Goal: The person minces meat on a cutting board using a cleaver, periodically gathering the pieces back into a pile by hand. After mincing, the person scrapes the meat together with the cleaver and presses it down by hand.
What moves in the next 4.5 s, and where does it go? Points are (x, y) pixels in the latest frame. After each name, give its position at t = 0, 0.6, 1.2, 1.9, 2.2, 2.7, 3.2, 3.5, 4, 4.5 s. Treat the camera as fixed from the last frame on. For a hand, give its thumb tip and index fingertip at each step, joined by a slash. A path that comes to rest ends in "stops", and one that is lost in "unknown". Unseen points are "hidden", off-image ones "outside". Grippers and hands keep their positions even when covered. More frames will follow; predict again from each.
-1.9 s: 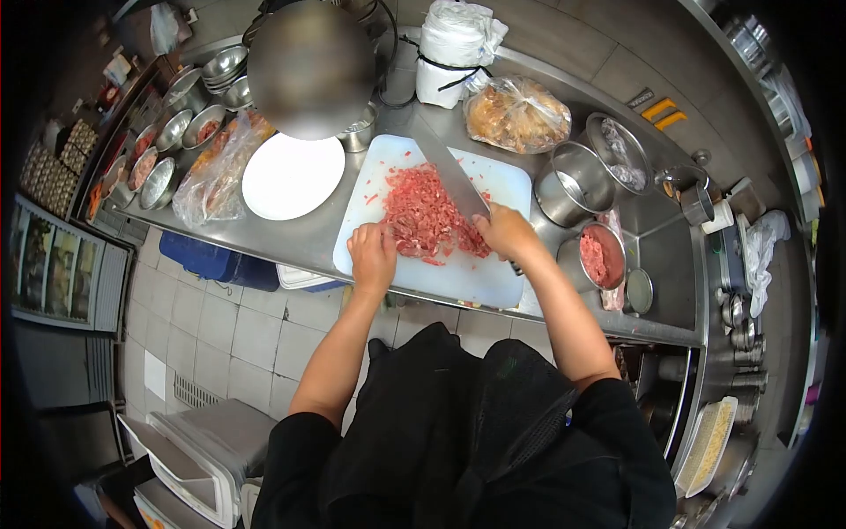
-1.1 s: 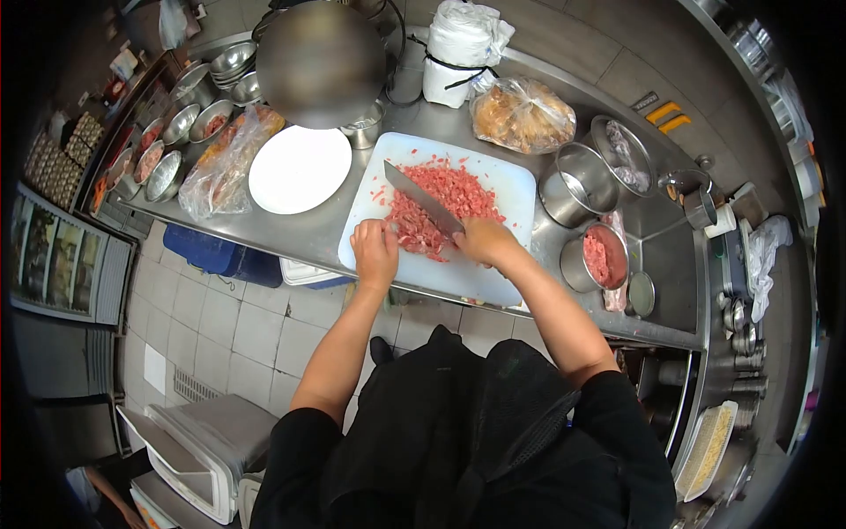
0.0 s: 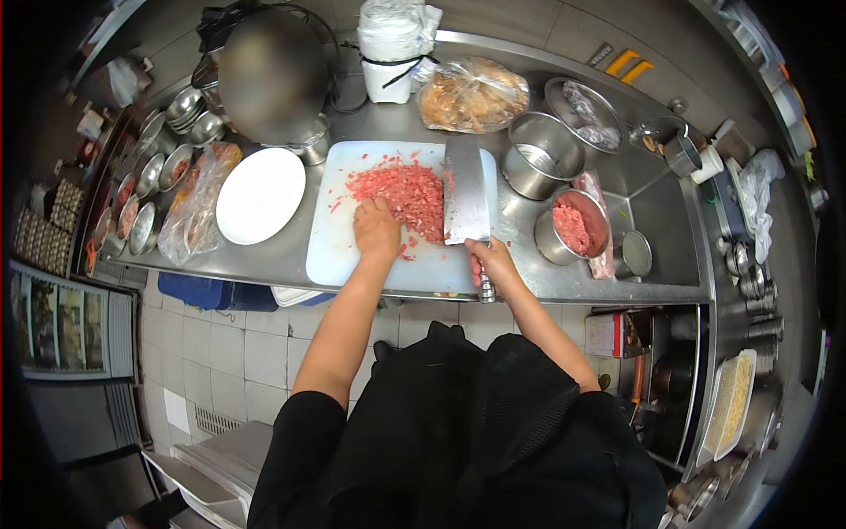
steel cleaver: (467, 204) (398, 165) (380, 203) (376, 218) (371, 234) (392, 202) (395, 185) (401, 192) (416, 181) (392, 204)
pile of minced red meat: (403, 197) (390, 205) stops
left hand: (395, 219)/(378, 204) (381, 233)/(373, 225) (373, 238)/(368, 231) (335, 237)/(333, 240) stops
right hand: (466, 242)/(470, 249) (422, 205)/(430, 194) (410, 233)/(423, 232) (408, 246)/(419, 245) (401, 255)/(411, 246) (420, 230)/(432, 229) (427, 211)/(437, 209) (428, 216)/(443, 219) (428, 197)/(442, 203) (416, 230)/(432, 235)

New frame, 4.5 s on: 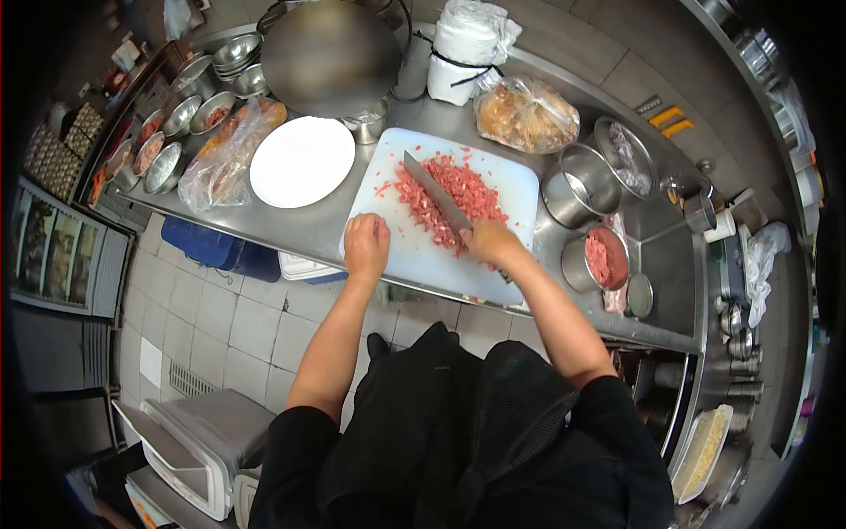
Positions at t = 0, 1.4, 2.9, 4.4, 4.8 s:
steel cleaver: (443, 201) (440, 192) (454, 196) (487, 209) (504, 197)
left hand: (381, 222)/(378, 224) (383, 224)/(379, 225) (384, 226)/(380, 226) (385, 226)/(380, 226) (496, 225)/(465, 170)
right hand: (462, 231)/(473, 239) (462, 222)/(474, 228) (470, 226)/(483, 241) (498, 264)/(496, 256) (502, 251)/(502, 244)

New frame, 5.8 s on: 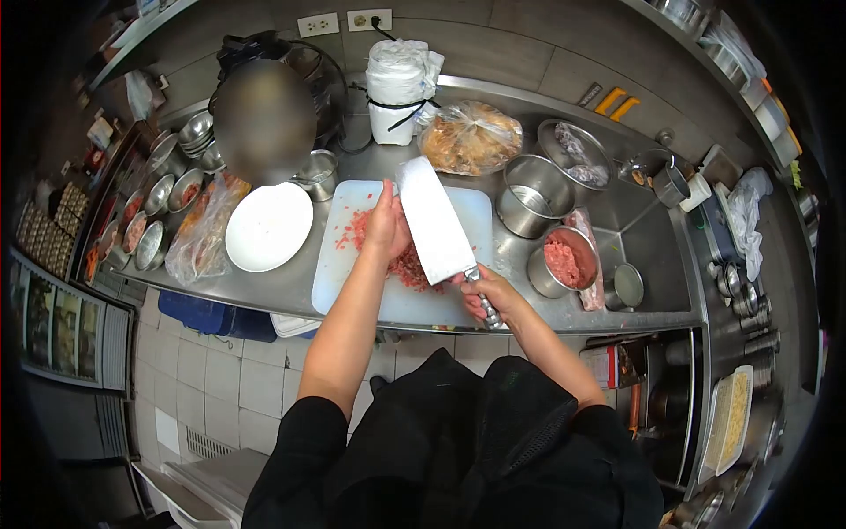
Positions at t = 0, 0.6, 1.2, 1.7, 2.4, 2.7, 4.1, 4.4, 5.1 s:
steel cleaver: (440, 233) (473, 205) (486, 285) (423, 257) (423, 216) (411, 228) (440, 251) (466, 266) (482, 260)
pile of minced red meat: (397, 242) (410, 243) (398, 235) (392, 240) (398, 242) (393, 249) (396, 261) (397, 259) (392, 247)
left hand: (385, 180)/(423, 184) (408, 231)/(404, 230) (476, 259)/(470, 241) (397, 229)/(391, 212) (388, 221)/(380, 207) (372, 238)/(363, 226) (388, 228)/(383, 210) (420, 251)/(423, 237) (435, 271)/(439, 258)
right hand: (463, 288)/(458, 280) (482, 253)/(483, 248) (488, 332)/(488, 325) (438, 296)/(443, 287) (455, 242)/(453, 229) (455, 252)/(450, 241) (452, 301)/(463, 292) (480, 316)/(489, 309) (492, 310)/(492, 303)

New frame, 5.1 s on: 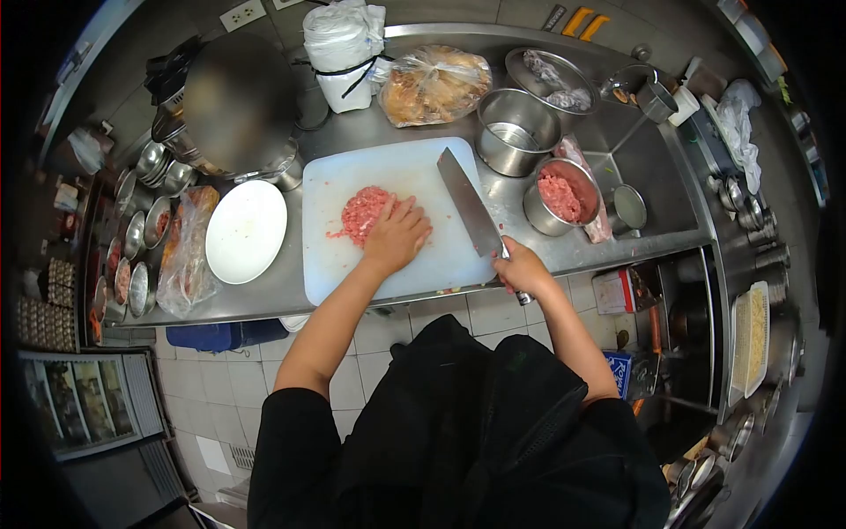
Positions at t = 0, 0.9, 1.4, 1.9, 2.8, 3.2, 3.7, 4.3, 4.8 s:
steel cleaver: (473, 212) (408, 214) (463, 207) (461, 205) (438, 176) (410, 182) (405, 169) (406, 190) (416, 192)
left hand: (426, 234)/(427, 218) (383, 196)/(375, 186) (418, 224)/(401, 182) (423, 201)/(402, 169) (373, 202)/(363, 188) (350, 215)/(338, 197) (344, 216)/(328, 199) stops
right hand: (495, 263)/(494, 255) (440, 260)/(440, 248) (477, 255)/(483, 252) (479, 256)/(484, 252) (458, 221)/(470, 213) (436, 213)/(445, 207) (429, 208)/(441, 197) (430, 219)/(438, 215) (438, 216)/(447, 209)

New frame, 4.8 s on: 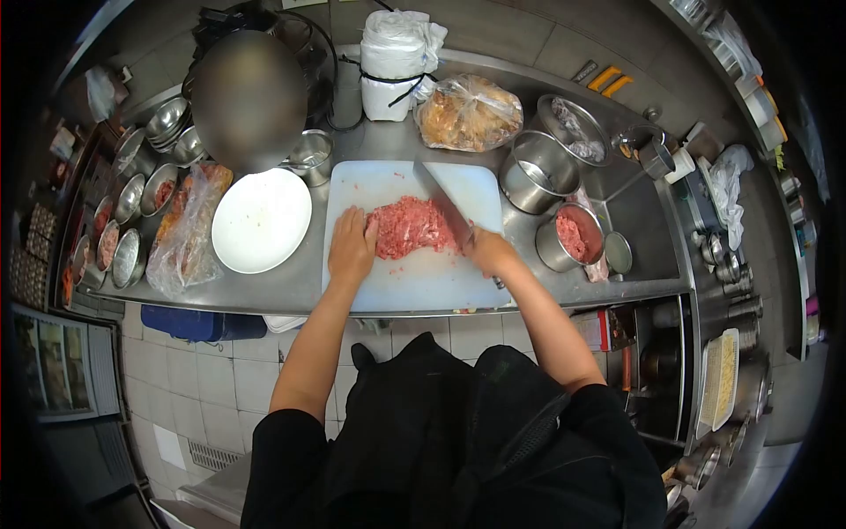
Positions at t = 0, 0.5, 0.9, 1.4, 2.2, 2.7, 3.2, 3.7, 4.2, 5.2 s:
steel cleaver: (449, 213) (466, 192) (458, 211) (471, 199) (461, 201) (450, 212) (447, 181) (434, 180) (432, 216) (440, 216)
right hand: (468, 238)/(474, 234) (483, 234)/(488, 233) (479, 234)/(482, 234) (484, 240)/(489, 240) (478, 242)/(484, 242) (468, 249)/(473, 246) (466, 225)/(474, 219) (453, 229)/(460, 228) (452, 249)/(461, 251) (462, 243)/(470, 244)

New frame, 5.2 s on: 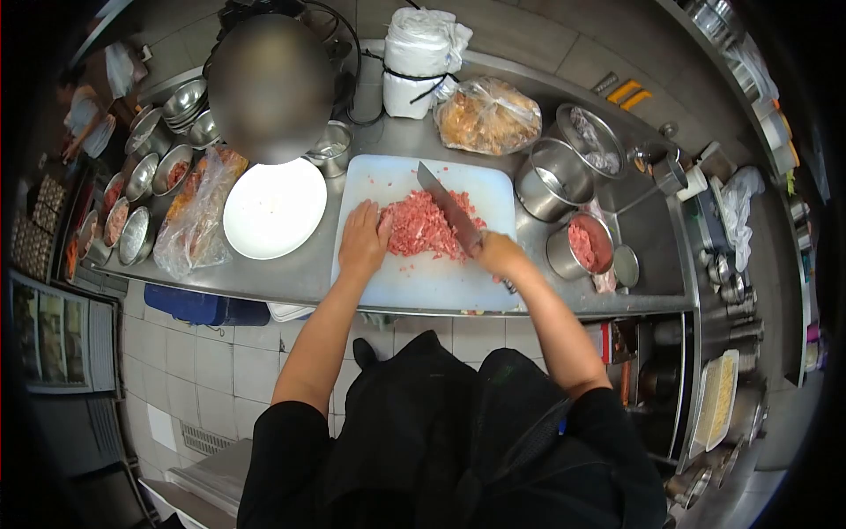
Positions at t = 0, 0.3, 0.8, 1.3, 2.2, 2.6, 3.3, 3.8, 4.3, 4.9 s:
steel cleaver: (455, 216) (448, 220) (457, 204) (454, 200) (441, 198) (450, 191) (447, 227) (454, 222) (444, 204) (448, 218)
right hand: (475, 244)/(482, 246) (467, 249)/(475, 249) (472, 247)/(480, 247) (472, 241)/(482, 243) (457, 233)/(461, 238) (462, 240)/(468, 247) (452, 275)/(460, 270) (469, 264)/(476, 250) (461, 246)/(470, 238) (467, 253)/(474, 246)

